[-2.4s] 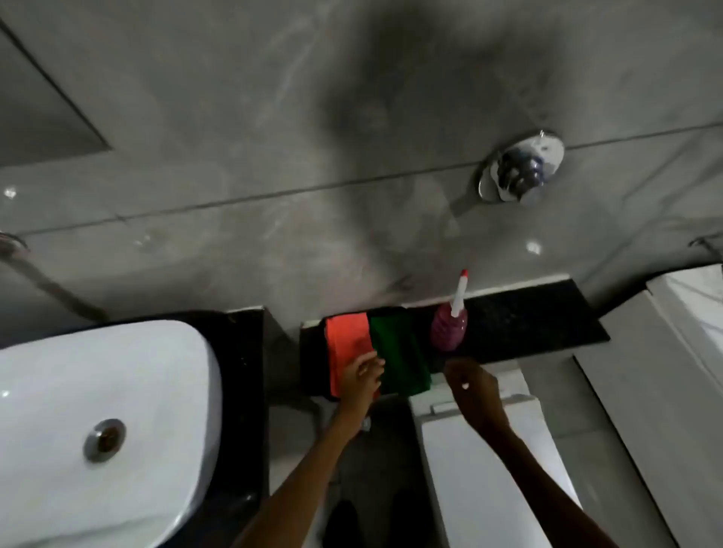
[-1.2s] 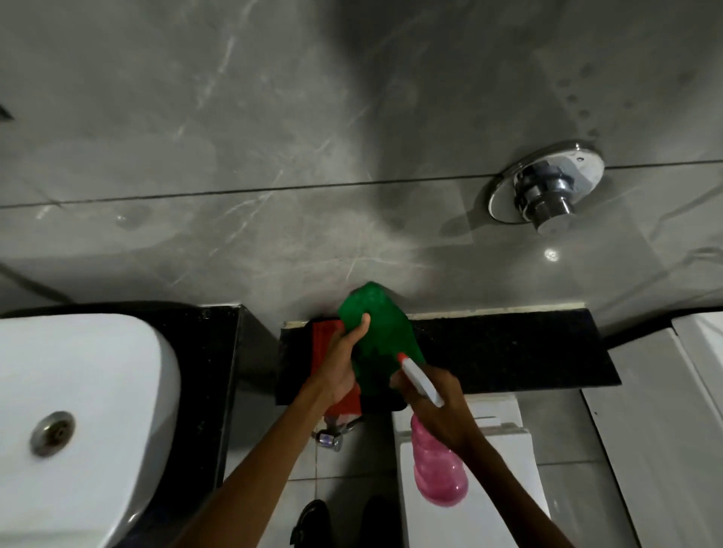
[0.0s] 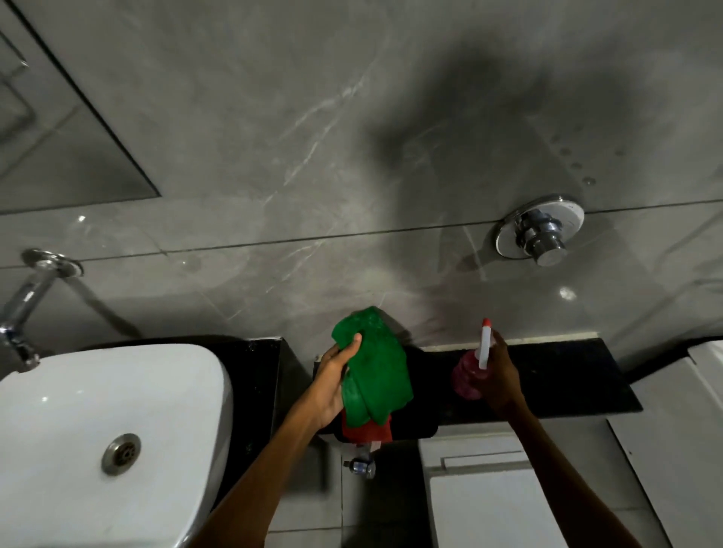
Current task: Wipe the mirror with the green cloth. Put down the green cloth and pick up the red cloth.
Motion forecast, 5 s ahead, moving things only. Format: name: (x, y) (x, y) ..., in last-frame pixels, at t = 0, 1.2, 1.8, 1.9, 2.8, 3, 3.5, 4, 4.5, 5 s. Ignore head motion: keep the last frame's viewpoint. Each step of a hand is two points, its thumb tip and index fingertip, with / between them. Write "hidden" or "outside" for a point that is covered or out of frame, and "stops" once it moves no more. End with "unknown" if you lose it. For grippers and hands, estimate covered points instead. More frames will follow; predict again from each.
green cloth: (374, 366) hidden hidden outside hidden hidden outside outside (313, 443) (411, 396)

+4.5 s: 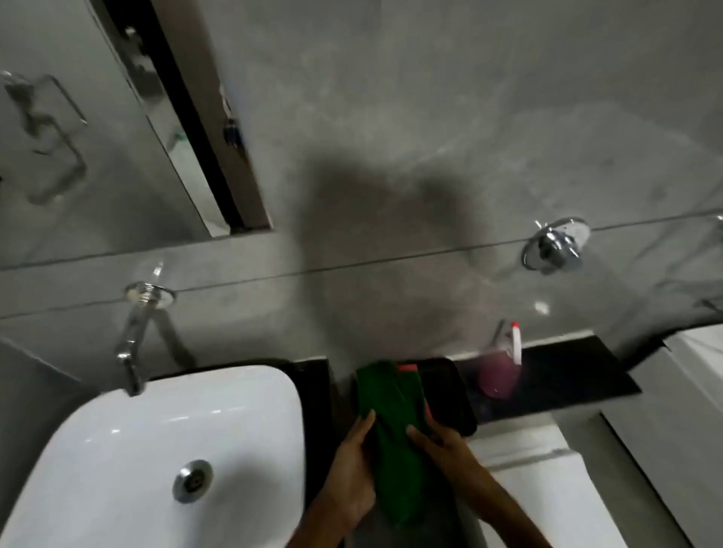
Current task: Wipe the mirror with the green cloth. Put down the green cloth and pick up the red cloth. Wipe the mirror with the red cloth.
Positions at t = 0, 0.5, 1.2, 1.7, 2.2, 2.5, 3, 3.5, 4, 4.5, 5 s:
green cloth: (394, 435) (446, 397) (455, 392) stops
red cloth: (408, 369) (408, 369) (407, 386) (309, 302) outside outside outside outside outside outside outside
left hand: (380, 417)/(394, 414) (442, 387)/(432, 381) (390, 393)/(384, 386) (289, 278)/(300, 282) outside outside outside outside outside outside outside
right hand: (406, 436)/(407, 420) (466, 398)/(466, 390) (408, 393)/(409, 393) (327, 287)/(320, 277) outside (28, 43)/outside outside (6, 44)/outside outside unknown

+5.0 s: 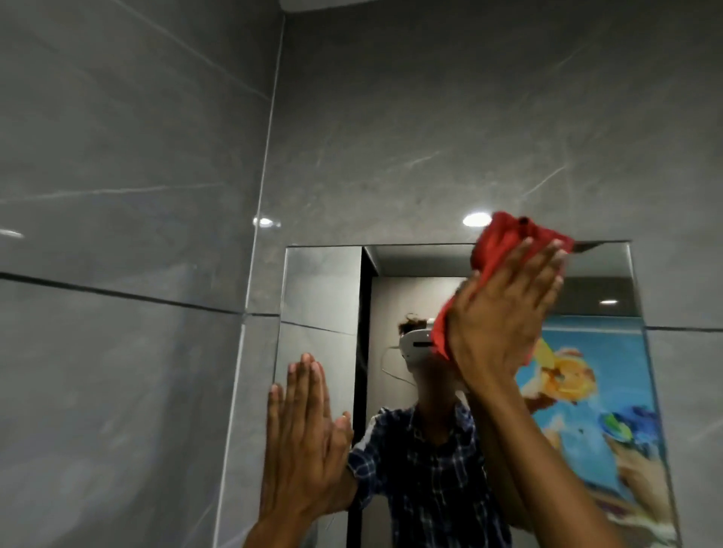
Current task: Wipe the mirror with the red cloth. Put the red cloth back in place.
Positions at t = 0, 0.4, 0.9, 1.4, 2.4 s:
red cloth: (500, 285) (397, 355) outside hidden hidden
left hand: (336, 413)/(314, 365) (322, 399)/(311, 344) outside/(337, 477) outside unknown
right hand: (480, 274)/(536, 247) (372, 369)/(371, 303) outside unknown

